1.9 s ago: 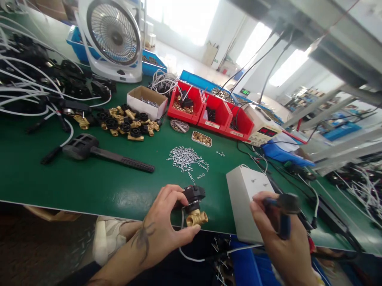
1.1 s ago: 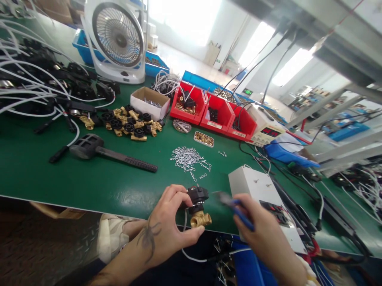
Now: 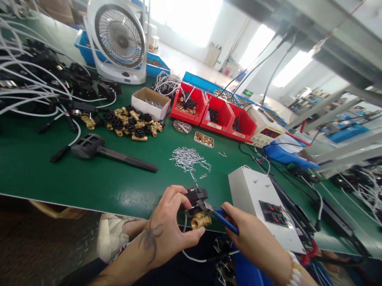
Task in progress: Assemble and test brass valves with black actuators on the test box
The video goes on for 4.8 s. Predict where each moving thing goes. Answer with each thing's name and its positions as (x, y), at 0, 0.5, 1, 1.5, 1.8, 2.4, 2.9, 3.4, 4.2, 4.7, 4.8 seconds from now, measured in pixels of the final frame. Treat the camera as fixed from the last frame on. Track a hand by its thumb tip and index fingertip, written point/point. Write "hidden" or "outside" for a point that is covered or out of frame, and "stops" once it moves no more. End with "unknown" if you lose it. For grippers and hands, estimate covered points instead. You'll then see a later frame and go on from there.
blue-handled cutting pliers: (218, 215) (264, 211) (260, 217) (216, 223) (221, 215) (235, 225) (213, 238) (276, 214) (218, 216) (234, 215) (269, 221)
right hand: (234, 216)/(228, 218) (247, 201)/(244, 199) (245, 207)/(241, 207) (236, 214)/(226, 217) (240, 214)/(231, 215) (216, 223)/(208, 198) (205, 227)/(193, 210) (245, 203)/(240, 199) (239, 214)/(229, 214) (242, 210)/(232, 207) (249, 207)/(243, 205)

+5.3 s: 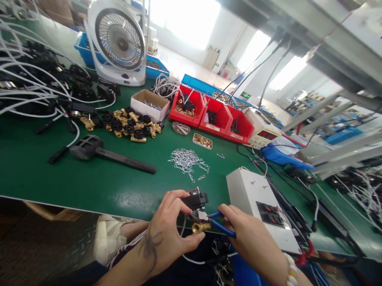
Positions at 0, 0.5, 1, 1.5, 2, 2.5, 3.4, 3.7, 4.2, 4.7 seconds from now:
brass valve with black actuator assembly: (197, 210) (197, 210) (197, 210) (196, 210) (196, 210) (199, 218) (223, 228) (222, 225) (219, 232) (225, 238)
blue-handled cutting pliers: (214, 220) (262, 215) (218, 217) (233, 215) (216, 217) (236, 219) stops
left hand: (193, 227)/(189, 215) (194, 228)/(189, 216) (194, 228)/(189, 217) (193, 228)/(188, 217) (192, 227)/(188, 217) (197, 233)/(197, 217) (225, 226)/(217, 203) (224, 207)/(218, 198) (228, 230)/(215, 205) (245, 267)/(219, 214)
right hand: (237, 221)/(225, 220) (247, 206)/(241, 203) (244, 217)/(230, 215) (241, 210)/(231, 206) (233, 214)/(222, 211) (210, 210)/(210, 189) (240, 244)/(227, 194) (255, 178)/(253, 175) (259, 171)/(254, 185) (254, 178)/(250, 180)

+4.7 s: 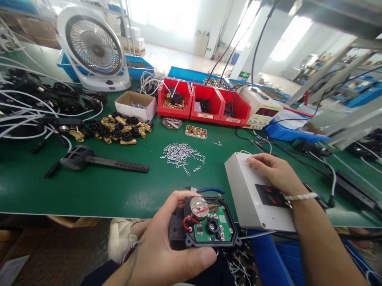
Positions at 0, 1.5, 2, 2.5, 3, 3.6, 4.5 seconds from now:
brass valve with black actuator assembly: (205, 225) (197, 207) (196, 201) (194, 205) (164, 221) (162, 222) (196, 203)
left hand: (220, 251)/(202, 201) (188, 190)/(197, 185) (182, 186)/(188, 173) (176, 187)/(197, 189) (166, 196)/(197, 201) (161, 196)/(195, 206) (187, 188)/(195, 182)
right hand: (248, 159)/(247, 162) (246, 162)/(245, 163) (247, 161)/(246, 163) (246, 161)/(246, 163) (243, 161)/(245, 161) (247, 158)/(248, 160) (253, 153)/(255, 152)

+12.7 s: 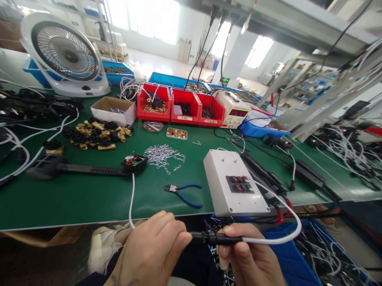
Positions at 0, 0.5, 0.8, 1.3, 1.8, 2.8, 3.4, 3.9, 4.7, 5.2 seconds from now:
black actuator with white cable: (135, 164) (136, 163) (142, 166) (160, 208) (164, 221) (151, 197) (151, 197) (155, 196) (150, 186) (155, 185)
brass valve with black collar: (54, 148) (54, 148) (54, 148) (54, 148) (54, 148) hidden (173, 208) (182, 217) (164, 222) (164, 216)
white test cable with black connector: (226, 239) (190, 240) (190, 240) (190, 240) (190, 240) (190, 240) hidden hidden hidden hidden
left hand: (186, 231)/(183, 243) (150, 165)/(133, 154) (148, 169)/(141, 156) (176, 229)/(164, 182) (164, 224)/(176, 203) unknown

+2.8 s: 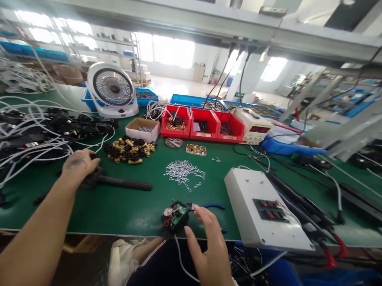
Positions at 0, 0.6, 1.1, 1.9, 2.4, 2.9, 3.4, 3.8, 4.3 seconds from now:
black actuator with white cable: (175, 216) (175, 216) (176, 215) (181, 207) (184, 206) (188, 205) (198, 216) (187, 217) (201, 231)
brass valve with black collar: hidden (200, 231) (214, 245) (192, 246) (193, 240) (195, 234) (208, 251) (197, 253) (209, 273)
right hand: (191, 228)/(193, 207) (199, 248)/(200, 218) (232, 269)/(210, 230) (202, 250)/(187, 227) unknown

